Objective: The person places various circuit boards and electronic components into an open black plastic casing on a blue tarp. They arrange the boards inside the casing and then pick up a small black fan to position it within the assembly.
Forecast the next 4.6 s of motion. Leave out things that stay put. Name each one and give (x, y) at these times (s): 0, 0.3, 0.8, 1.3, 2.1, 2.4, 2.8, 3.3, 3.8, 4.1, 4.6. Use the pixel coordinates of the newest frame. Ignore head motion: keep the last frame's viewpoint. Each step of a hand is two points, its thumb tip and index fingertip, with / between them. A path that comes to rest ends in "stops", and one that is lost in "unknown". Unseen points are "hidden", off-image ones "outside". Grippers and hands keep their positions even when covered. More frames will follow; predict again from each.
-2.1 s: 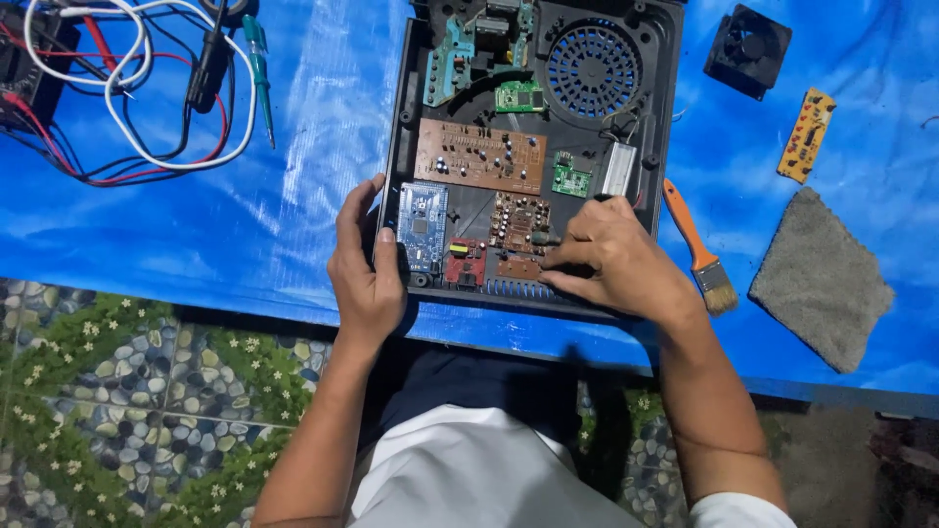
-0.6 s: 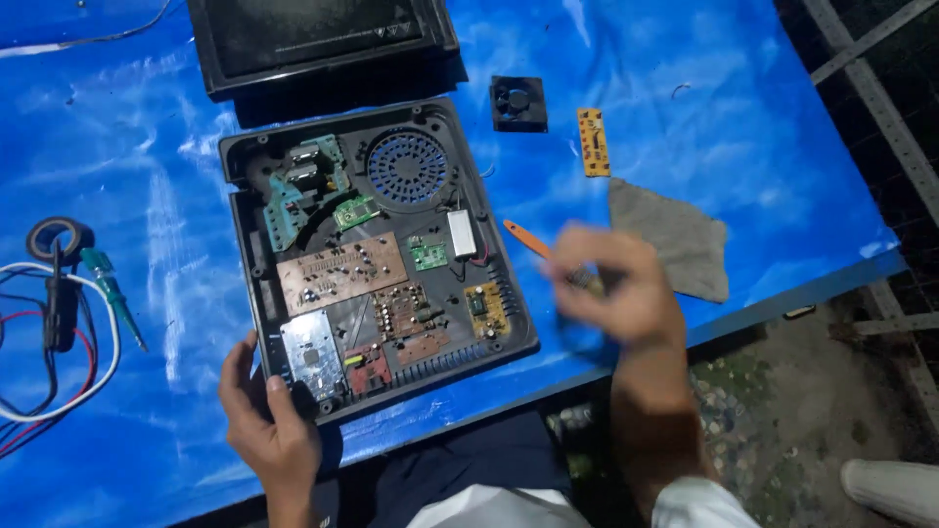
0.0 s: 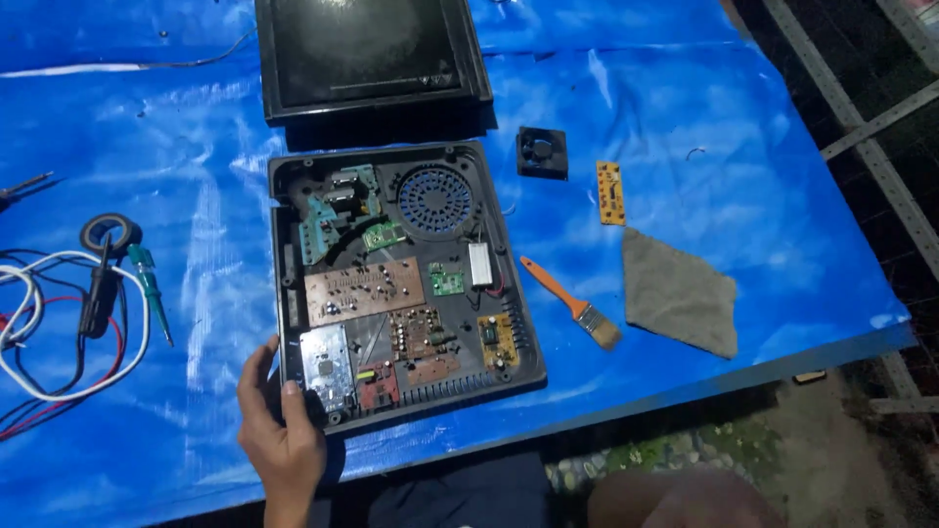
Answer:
small black square cooling fan: (541, 151) (541, 151) (552, 136) (548, 112) (444, 171) (445, 173) (435, 181) (446, 127) (464, 116) (446, 142) (437, 160)
right hand: (715, 388)/(711, 391) (586, 242)/(590, 163) (550, 165)/(570, 124) (536, 142)/(565, 101) (455, 203)/(444, 147) (456, 205)/(443, 155) (448, 214)/(434, 159) (469, 140)/(456, 115) (495, 92)/(454, 113) (453, 116)/(450, 128) (443, 146)/(452, 142)

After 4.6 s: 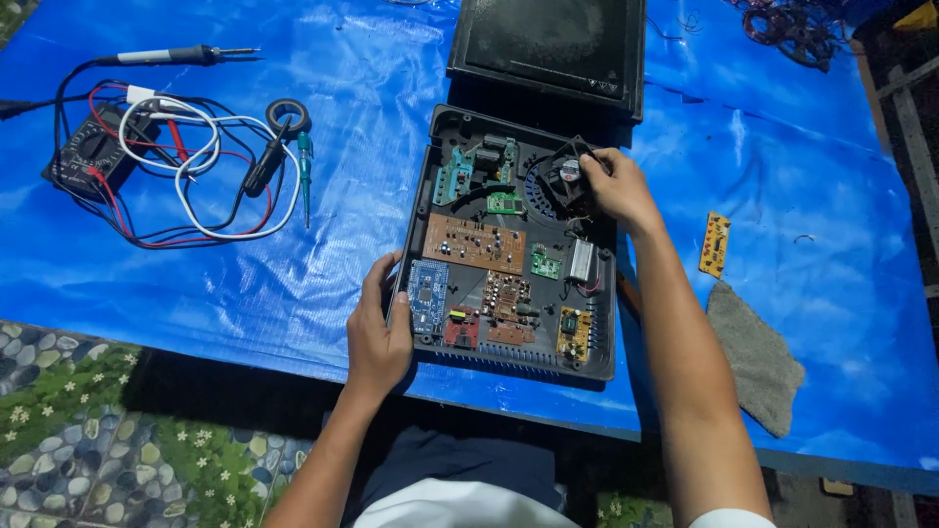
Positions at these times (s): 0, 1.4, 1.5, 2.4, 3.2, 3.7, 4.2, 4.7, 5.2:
small black square cooling fan: (568, 172) (533, 202) (509, 181) (492, 172) (445, 175) (477, 194) (494, 197) (463, 185) (472, 205)
left hand: (399, 293)/(393, 252) (518, 160)/(529, 183) (472, 156)/(490, 181) (435, 176)/(476, 201) (397, 175)/(438, 193) (427, 200)/(461, 203) (450, 200)/(469, 195) (412, 192)/(455, 205) (413, 211)/(465, 230)
right hand: (584, 160)/(589, 160) (577, 186)/(548, 161) (557, 205)/(540, 145) (536, 207)/(539, 200) (531, 230)/(534, 215) (517, 226)/(521, 226) (550, 218)/(549, 219) (529, 211)/(528, 213) (521, 219)/(514, 224)

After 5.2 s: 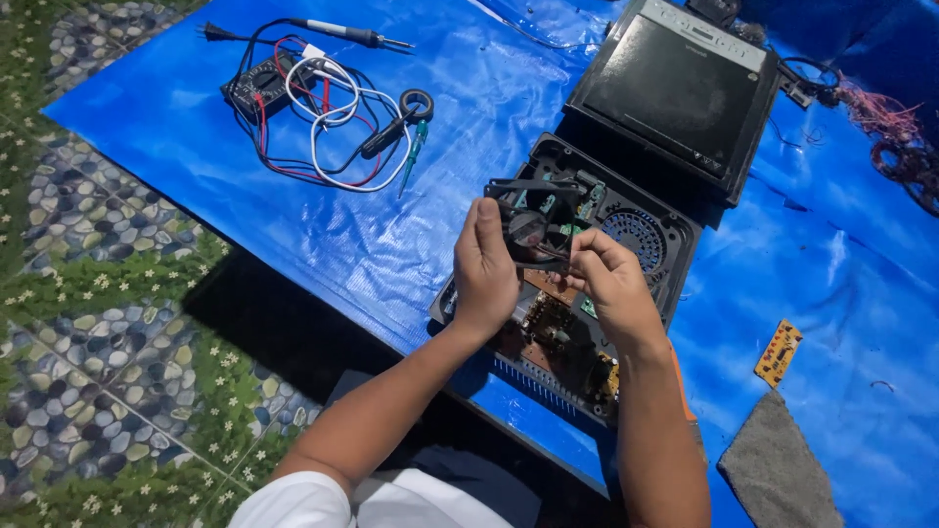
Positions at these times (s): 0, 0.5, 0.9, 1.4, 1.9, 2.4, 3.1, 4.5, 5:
small black square cooling fan: (531, 224) (511, 220) (514, 222) (537, 243) (532, 241) (533, 247) (524, 242) (525, 236) (520, 232)
left hand: (481, 204)/(518, 240) (465, 200)/(497, 226) (475, 204)/(515, 242) (497, 224)/(524, 252) (493, 220)/(517, 247) (493, 223)/(514, 239) (484, 220)/(488, 213) (481, 209)/(504, 233) (477, 207)/(508, 225)
right hand: (571, 255)/(564, 258) (586, 256)/(584, 256) (592, 271)/(591, 267) (550, 292)/(542, 290) (560, 283)/(540, 286) (554, 294)/(545, 283) (550, 282)/(553, 280) (553, 281)/(552, 267) (552, 273)/(553, 280)

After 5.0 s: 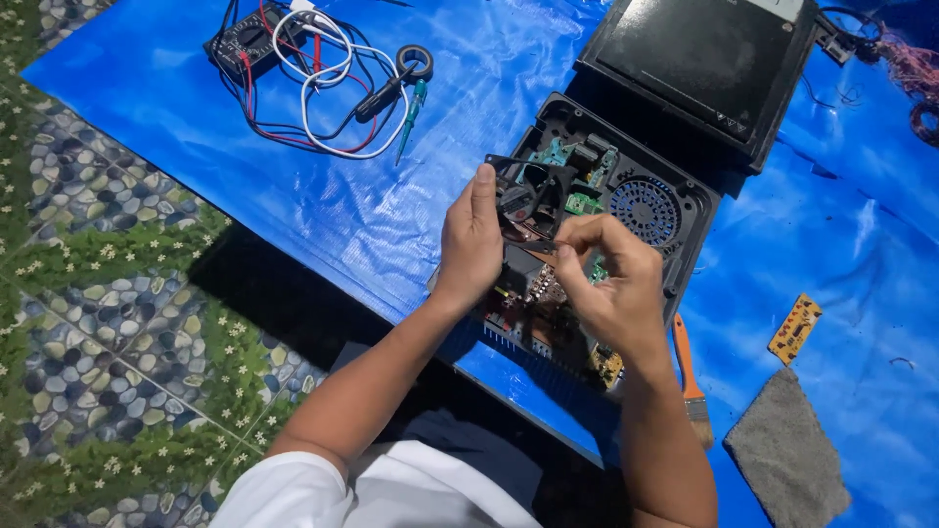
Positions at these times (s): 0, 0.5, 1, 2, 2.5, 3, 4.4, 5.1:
small black square cooling fan: (528, 202) (515, 227) (552, 257) (558, 214) (574, 226) (570, 232) (561, 267) (581, 263)
left hand: (481, 175)/(515, 194) (501, 164)/(517, 239) (541, 243)/(565, 304) (562, 229)/(548, 184) (563, 242)/(565, 197) (556, 248)/(556, 207) (553, 271)/(576, 227) (568, 279)/(587, 230)
right hand: (562, 247)/(563, 255) (575, 248)/(540, 235) (571, 245)/(576, 207) (596, 218)/(600, 189) (593, 233)/(607, 197) (591, 262)/(614, 197) (586, 289)/(585, 281) (616, 247)/(615, 248)

